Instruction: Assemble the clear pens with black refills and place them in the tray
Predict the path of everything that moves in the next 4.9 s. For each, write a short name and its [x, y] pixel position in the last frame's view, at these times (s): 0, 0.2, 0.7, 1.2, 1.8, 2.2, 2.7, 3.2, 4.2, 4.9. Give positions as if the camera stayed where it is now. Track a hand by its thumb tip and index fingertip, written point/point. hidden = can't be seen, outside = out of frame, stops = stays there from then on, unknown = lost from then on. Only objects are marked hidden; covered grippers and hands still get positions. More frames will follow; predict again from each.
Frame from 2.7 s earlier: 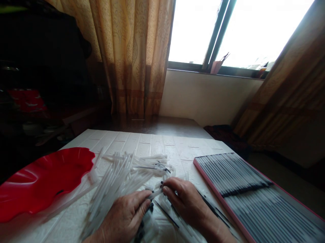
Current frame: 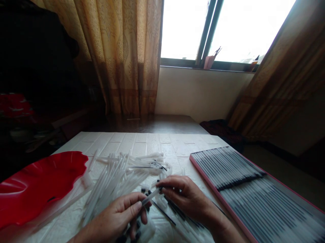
clear pen with black refill: [146, 200] [145, 201] [148, 204] [146, 201] [147, 202] [145, 200] [147, 202] [146, 200] [144, 193] [129, 194]
left hand: [150, 201]/[149, 211] [150, 204]/[150, 213] [150, 210]/[152, 218] [149, 205]/[149, 213] [150, 208]/[150, 216] [150, 202]/[150, 210] [150, 206]/[149, 215] [150, 203]/[151, 211] [147, 200]/[148, 189] [140, 199]/[147, 196]
right hand: [161, 190]/[154, 191] [161, 193]/[157, 197] [159, 191]/[175, 207] [163, 192]/[161, 194] [159, 184]/[164, 201] [161, 188]/[160, 194] [158, 184]/[168, 202] [160, 187]/[159, 194] [164, 173]/[172, 191] [149, 193]/[158, 212]

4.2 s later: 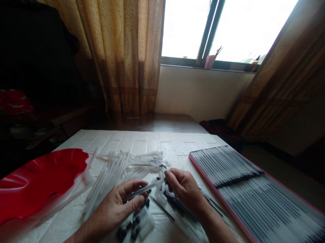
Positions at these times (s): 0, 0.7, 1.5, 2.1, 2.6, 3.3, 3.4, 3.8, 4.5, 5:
clear pen with black refill: [144, 190] [129, 190] [135, 180] [145, 191] [146, 192] [150, 187] [150, 187] [148, 190] [149, 195] [148, 196]
left hand: [147, 195]/[148, 186] [141, 195]/[147, 192] [135, 182]/[141, 186] [146, 196]/[153, 188] [146, 200]/[155, 191] [147, 198]/[156, 190] [146, 198]/[155, 189] [148, 200]/[157, 190] [145, 202]/[156, 197] [144, 203]/[155, 201]
right hand: [164, 170]/[171, 187] [149, 189]/[157, 207] [150, 231]/[148, 229] [164, 188]/[155, 186] [165, 188]/[154, 184] [161, 182]/[163, 179] [162, 180]/[164, 178] [157, 186]/[160, 184] [152, 192]/[154, 198] [152, 193]/[154, 200]

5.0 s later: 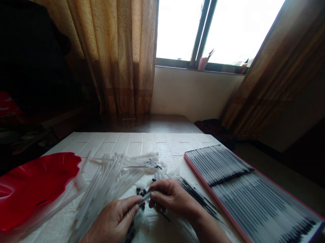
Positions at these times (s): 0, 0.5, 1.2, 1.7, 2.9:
left hand: [139, 207]/[150, 203] [142, 206]/[152, 204] [142, 198]/[143, 209] [141, 203]/[144, 216] [143, 202]/[144, 214]
right hand: [147, 196]/[149, 202] [148, 194]/[149, 201] [145, 200]/[141, 201] [148, 188]/[143, 182] [148, 181]/[142, 188]

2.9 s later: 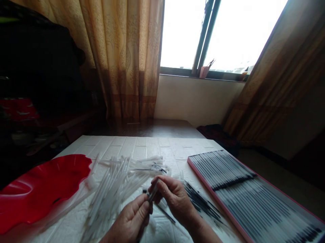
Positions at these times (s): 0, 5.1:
right hand: [156, 181]/[150, 188] [244, 201]/[229, 190]

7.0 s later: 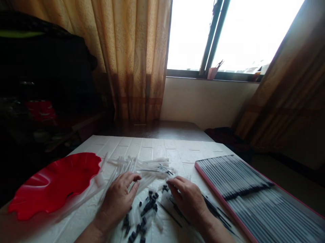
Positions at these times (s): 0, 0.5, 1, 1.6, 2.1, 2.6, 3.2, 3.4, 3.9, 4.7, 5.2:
clear pen barrel: hidden hidden [142, 183] [139, 177] [138, 178] [155, 193] [153, 195] [160, 190] [149, 193] [149, 193] [152, 201]
black pen refill: [170, 214] [170, 214] [168, 214] [168, 191] [158, 206] [176, 199] hidden hidden hidden hidden hidden
left hand: [137, 183]/[141, 181] [136, 193]/[139, 194] [141, 186]/[145, 179] [144, 180]/[142, 179] [144, 181]/[143, 182] [153, 193]/[149, 192] [155, 197]/[155, 203] [147, 202]/[151, 214] [153, 196]/[155, 203] [152, 194]/[156, 195] [155, 201]/[160, 200]
right hand: [170, 184]/[166, 186] [175, 183]/[170, 185] [181, 223]/[178, 226] [178, 204]/[168, 198] [174, 220]/[163, 221] [169, 198]/[166, 186] [168, 199]/[163, 196] [175, 189]/[170, 189] [163, 214]/[160, 207] [175, 215]/[169, 212] [164, 205]/[161, 207]

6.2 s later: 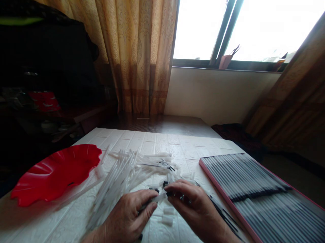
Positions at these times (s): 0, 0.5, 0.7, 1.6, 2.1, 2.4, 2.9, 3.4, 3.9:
left hand: [154, 204]/[163, 200] [155, 205]/[162, 202] [154, 204]/[162, 202] [157, 210]/[163, 210] [154, 204]/[161, 204] [155, 208]/[162, 207] [154, 205]/[161, 203] stops
right hand: [169, 196]/[162, 194] [170, 196]/[162, 195] [171, 197]/[161, 195] [166, 196]/[176, 218] [167, 201]/[164, 202] [165, 198]/[176, 219] [167, 198]/[167, 204] [168, 197]/[167, 202] [166, 196]/[172, 210]

